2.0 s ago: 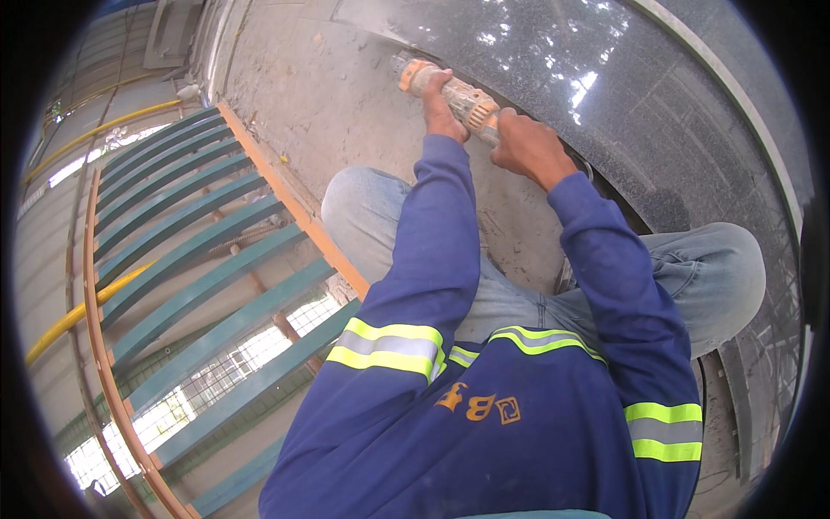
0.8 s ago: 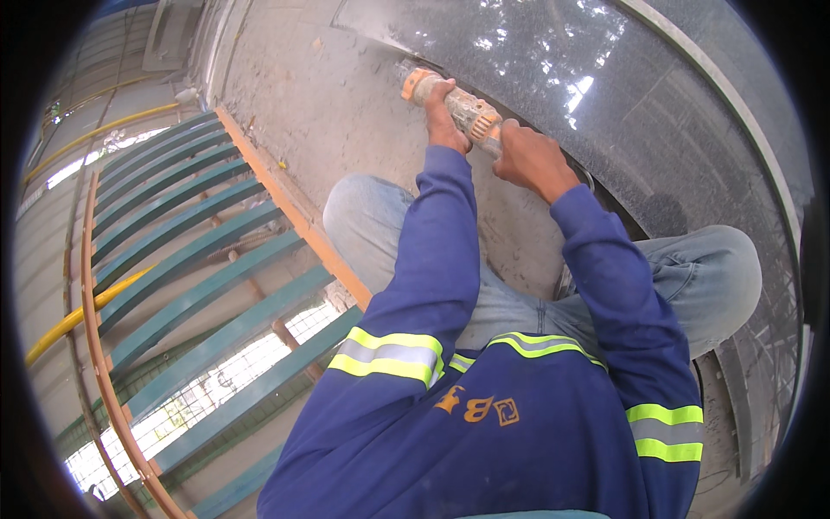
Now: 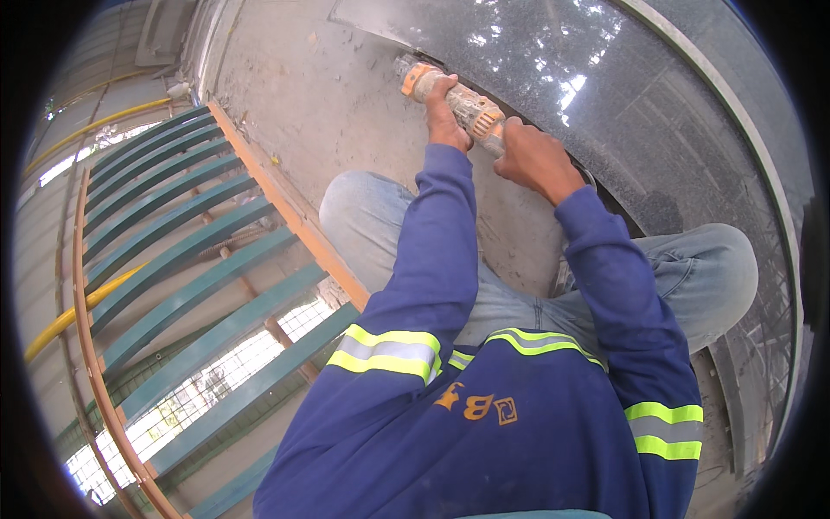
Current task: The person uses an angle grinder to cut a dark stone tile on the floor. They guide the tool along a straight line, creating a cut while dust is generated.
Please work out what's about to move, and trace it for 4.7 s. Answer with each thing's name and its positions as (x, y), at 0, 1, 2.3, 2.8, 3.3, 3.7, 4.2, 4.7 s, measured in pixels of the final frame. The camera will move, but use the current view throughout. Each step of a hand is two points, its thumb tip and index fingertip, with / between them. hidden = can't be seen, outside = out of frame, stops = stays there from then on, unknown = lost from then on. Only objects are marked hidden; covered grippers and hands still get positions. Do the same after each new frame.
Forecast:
orange and grey angle grinder: (467, 105) (468, 111) (469, 114) (466, 107) (432, 112) (491, 94) (504, 68) (477, 106)
left hand: (452, 77)/(451, 80) (452, 82)/(453, 85) (454, 84)/(454, 88) (448, 78)/(451, 81) (407, 89)/(411, 88) (471, 70)/(467, 73) (500, 69)/(495, 74) (463, 73)/(444, 69)
right hand: (507, 160)/(518, 140) (508, 167)/(520, 147) (517, 169)/(521, 152) (505, 160)/(515, 138) (486, 161)/(497, 133) (527, 161)/(552, 130) (548, 149)/(566, 137) (680, 205)/(663, 213)

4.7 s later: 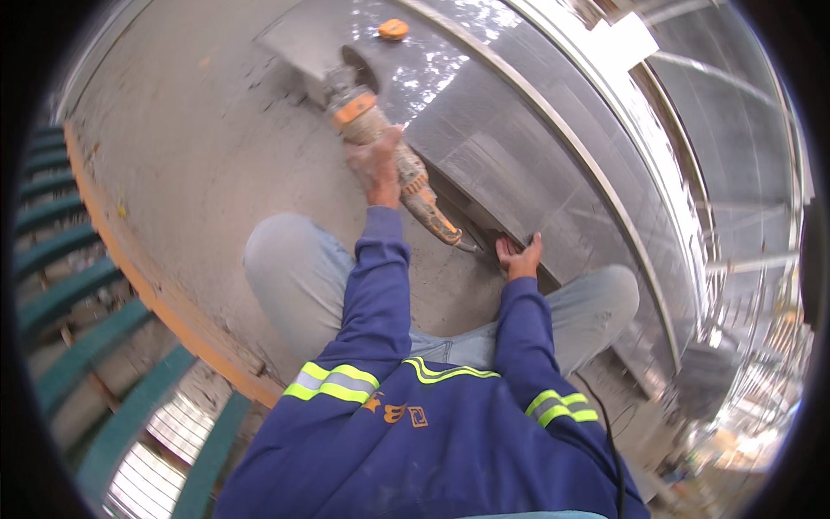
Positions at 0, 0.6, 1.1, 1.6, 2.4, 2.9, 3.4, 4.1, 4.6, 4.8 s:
orange and grey angle grinder: (396, 158) (420, 178) (426, 172) (436, 184) (480, 158) (490, 156) (494, 162) stops
large dark polished stone slab: (551, 162) (551, 162) (551, 162) (551, 162) (551, 162) (536, 175) (518, 144) (515, 154) (528, 169) (535, 187)
left hand: (395, 127)/(367, 121) (429, 136)/(413, 131) (437, 136)/(421, 129) (437, 152)/(435, 145) (421, 108)/(415, 125) (247, 30)/(243, 38) (293, 23)/(278, 39) (275, 42)/(268, 48) (271, 39)/(269, 33) (274, 51)/(273, 45)
right hand: (535, 230)/(516, 241) (526, 230)/(509, 233) (514, 237)/(498, 242) (467, 220)/(443, 232) (469, 219)/(474, 224) (477, 217)/(483, 221) (477, 221)/(484, 229) (478, 227)/(489, 237) (475, 215)/(483, 223) (474, 220)/(485, 232)

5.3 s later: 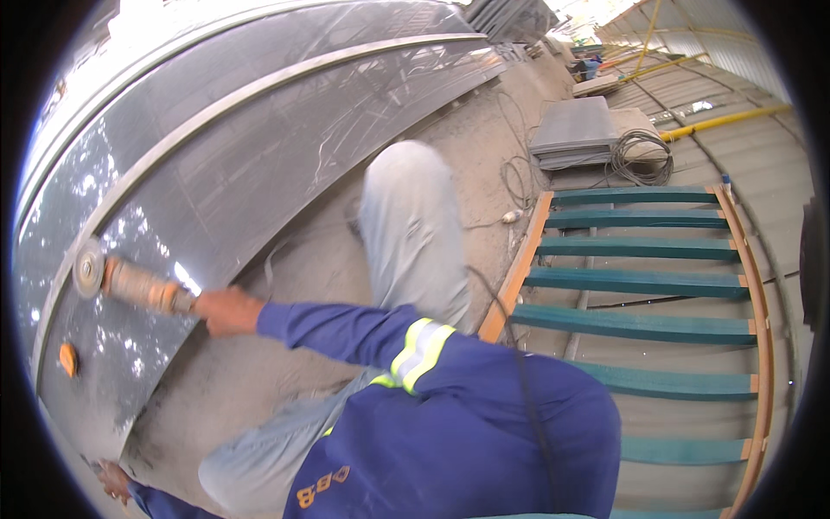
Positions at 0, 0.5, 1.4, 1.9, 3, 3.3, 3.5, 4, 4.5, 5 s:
orange and grey angle grinder: (152, 291) (141, 297) (178, 303) (229, 380) (189, 399) (187, 407) (184, 402) (185, 403) (187, 401) (188, 394)
left hand: (97, 456)/(96, 472) (132, 313)/(160, 327) (157, 305)/(156, 300) (203, 389)/(204, 392) (166, 402)/(171, 408) (165, 407)/(171, 414) (163, 403)/(169, 410) (163, 404)/(169, 410) (165, 400)/(171, 406) (164, 394)/(169, 399)
right hand: (216, 324)/(210, 315) (191, 334)/(185, 325) (255, 276)/(246, 276) (269, 339)/(238, 328) (229, 373)/(210, 363) (229, 381)/(209, 369) (227, 380)/(208, 368) (222, 378)/(207, 369) (226, 378)/(207, 366) (227, 371)/(208, 358)

